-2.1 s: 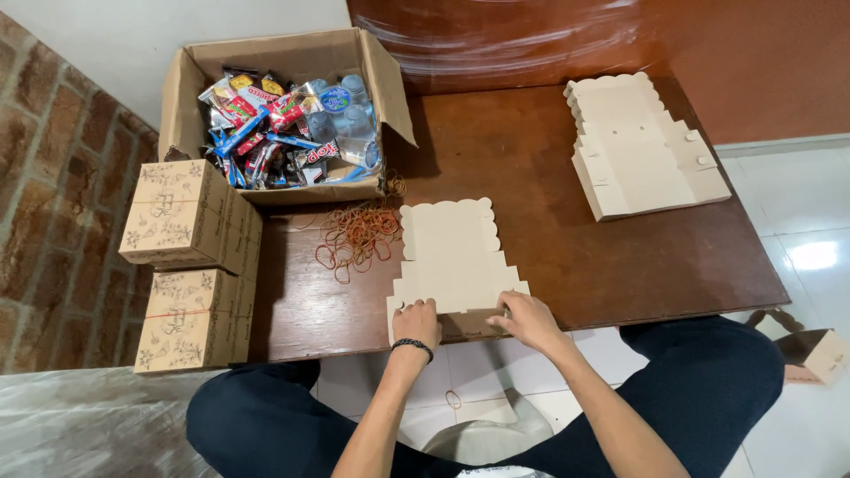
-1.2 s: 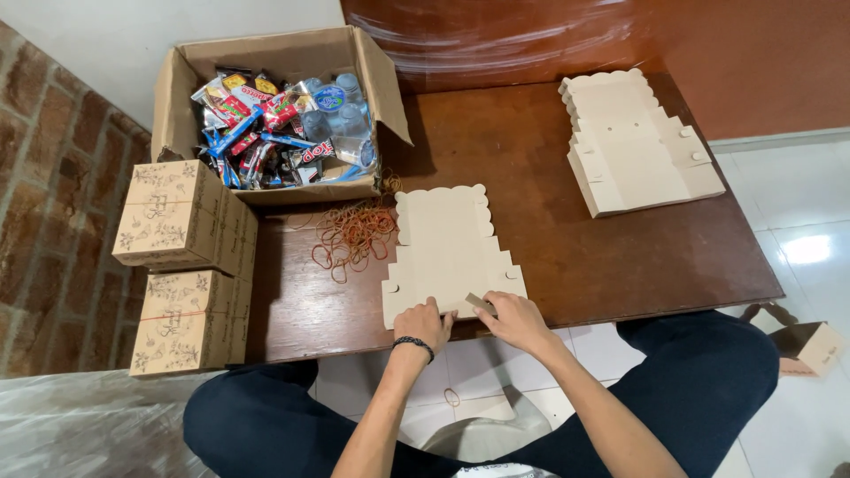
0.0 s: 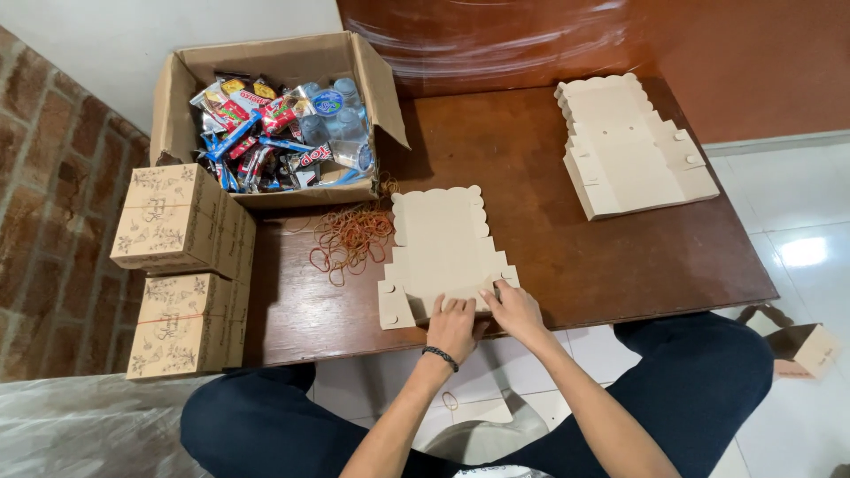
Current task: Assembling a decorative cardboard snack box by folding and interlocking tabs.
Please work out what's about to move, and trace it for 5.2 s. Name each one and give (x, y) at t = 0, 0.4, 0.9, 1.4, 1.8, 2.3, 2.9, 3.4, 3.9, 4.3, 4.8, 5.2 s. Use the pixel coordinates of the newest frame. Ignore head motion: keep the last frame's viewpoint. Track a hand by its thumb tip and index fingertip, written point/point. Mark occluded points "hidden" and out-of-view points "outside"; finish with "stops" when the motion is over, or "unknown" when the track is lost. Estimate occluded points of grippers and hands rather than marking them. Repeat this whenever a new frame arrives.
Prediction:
left hand: (482, 324)/(474, 305) (457, 303)/(456, 306) (462, 312)/(458, 314) (476, 313)/(468, 305) (474, 312)/(470, 306) (475, 314)/(476, 302) (471, 314)/(473, 302) (477, 315)/(480, 309) (473, 309)/(471, 316) (474, 309)/(470, 313) (473, 307)/(469, 307) (479, 316)/(477, 305)
right hand: (484, 291)/(494, 287) (493, 279)/(514, 261) (490, 291)/(490, 298) (482, 301)/(481, 311) (485, 305)/(481, 315) (485, 304)/(481, 315) (483, 303)/(479, 313) (487, 303)/(483, 312) (481, 305)/(478, 315) (482, 305)/(478, 315) (479, 302)/(474, 305) (480, 302)/(473, 304)

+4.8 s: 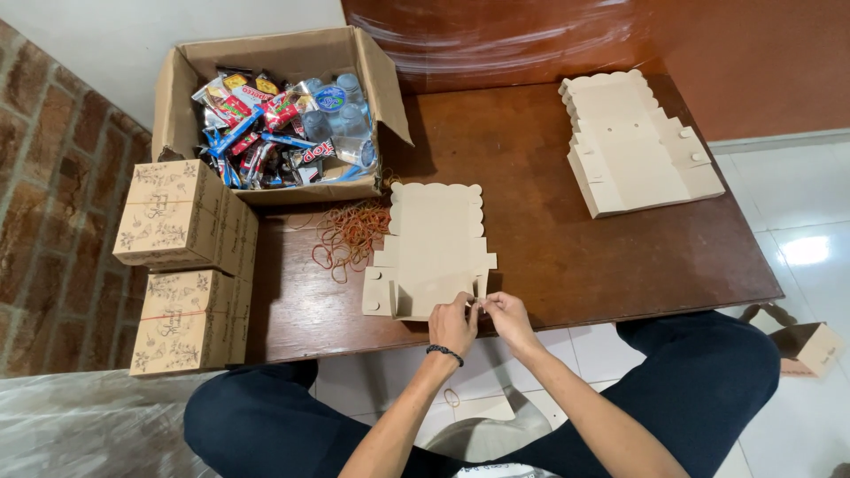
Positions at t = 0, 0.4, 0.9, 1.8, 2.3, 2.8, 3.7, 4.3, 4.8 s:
scalloped cardboard snack box: (434, 254) (436, 254) (438, 253) (449, 252) (450, 249) (451, 252) (474, 252) stops
left hand: (476, 305)/(472, 305) (482, 313)/(479, 303) (479, 331)/(481, 307) (451, 318)/(447, 290) (422, 306)/(410, 281) (422, 318)/(408, 291) (435, 305)/(440, 315) (438, 324)/(442, 339) (440, 323)/(444, 329)
right hand: (481, 300)/(477, 302) (483, 299)/(476, 301) (484, 296)/(485, 302) (505, 297)/(508, 304) (444, 342)/(432, 317) (448, 323)/(447, 323) (448, 320)/(451, 308) (443, 326)/(440, 322) (445, 326)/(438, 322)

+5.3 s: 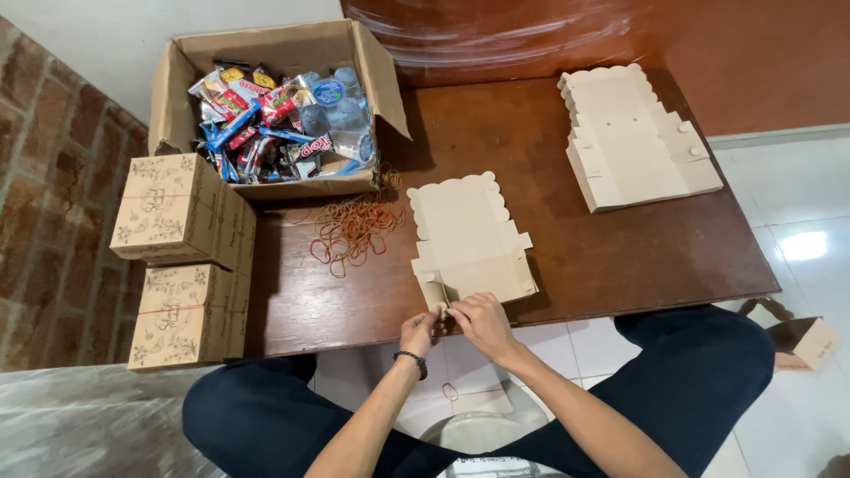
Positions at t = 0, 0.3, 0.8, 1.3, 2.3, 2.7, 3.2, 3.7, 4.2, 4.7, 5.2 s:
scalloped cardboard snack box: (471, 244) (469, 244) (467, 245) (467, 244) (464, 244) (464, 244) (464, 244) (464, 245) (464, 245) (463, 246) (452, 249)
left hand: (440, 309)/(444, 319) (436, 305)/(437, 310) (442, 309)/(441, 312) (440, 311)/(439, 316) (442, 309)/(441, 312) (436, 309)/(438, 313) (435, 309)/(439, 311) (441, 306)/(443, 309) (438, 304)/(439, 321) (436, 304)/(433, 323) (422, 304)/(420, 324)
right hand: (447, 310)/(446, 309) (445, 315)/(440, 311) (446, 313)/(443, 309) (445, 314)/(442, 311) (445, 312)/(441, 309) (446, 313)/(444, 308) (446, 313)/(444, 308) (445, 317)/(442, 308) (451, 319)/(442, 306) (451, 327)/(440, 303) (455, 318)/(450, 313)

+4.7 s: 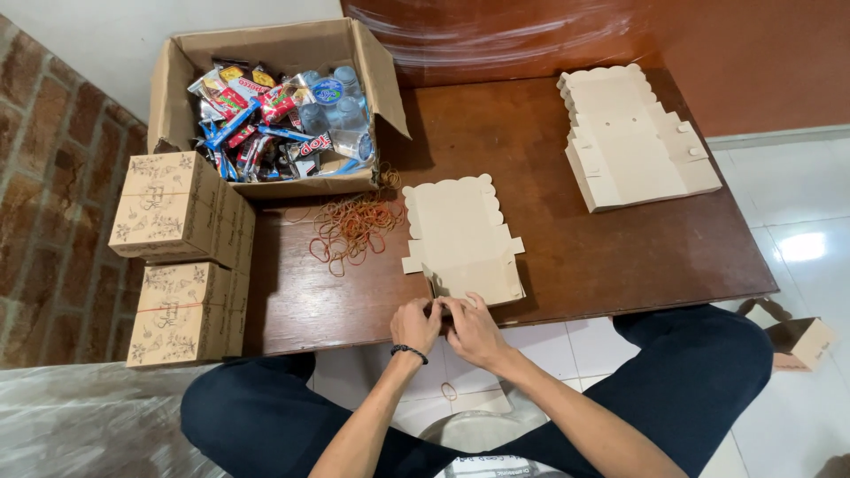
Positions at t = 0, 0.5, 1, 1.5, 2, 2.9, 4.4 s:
left hand: (435, 302)/(432, 322) (421, 303)/(419, 322) (423, 302)/(419, 320) (419, 300)/(418, 317) (422, 300)/(416, 315) (429, 295)/(411, 302) (421, 282)/(418, 264)
right hand: (450, 325)/(439, 302) (454, 317)/(449, 312) (450, 321)/(446, 320) (449, 323)/(447, 322) (449, 322)/(447, 322) (438, 319)/(443, 288) (482, 290)/(473, 254)

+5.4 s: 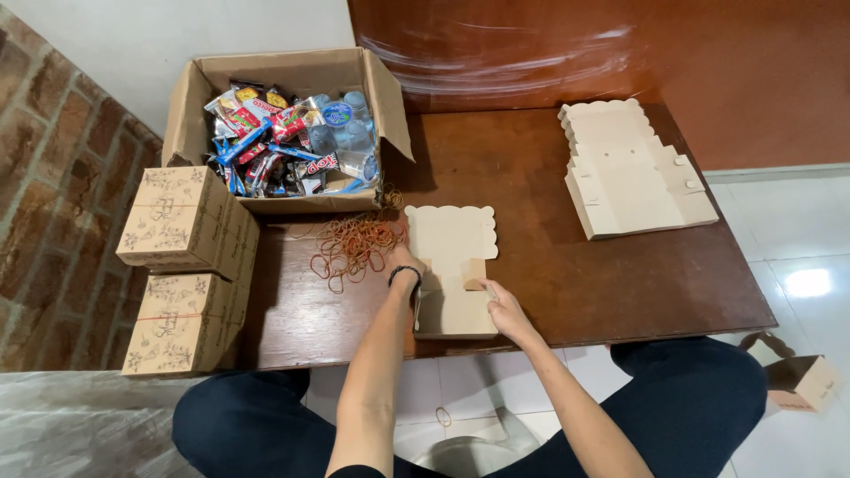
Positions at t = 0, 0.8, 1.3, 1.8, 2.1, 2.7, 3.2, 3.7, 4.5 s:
scalloped cardboard snack box: (453, 272) (458, 275) (452, 283) (447, 296) (448, 292) (450, 293) (450, 295) (447, 293) (445, 289)
left hand: (421, 266)/(410, 257) (420, 265)/(420, 268) (410, 275)/(407, 283) (419, 283)/(404, 282) (404, 286)/(370, 266) (501, 477)/(487, 469) outside/(506, 475) (492, 310)/(486, 295) (485, 288)/(482, 291)
right hand: (494, 310)/(479, 280) (497, 305)/(500, 271) (491, 309)/(492, 269) (476, 302)/(482, 284) stops

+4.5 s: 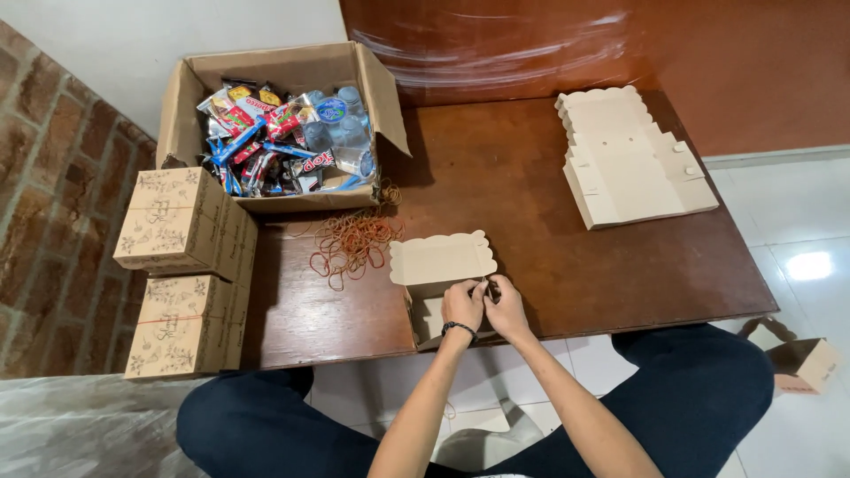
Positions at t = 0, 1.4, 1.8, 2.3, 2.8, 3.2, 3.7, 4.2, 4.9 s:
right hand: (482, 296)/(482, 283) (495, 287)/(488, 291) (497, 287)/(490, 290) (496, 289)/(489, 292) (493, 284)/(487, 291) (493, 285)/(487, 292) (487, 283)/(485, 291) stops

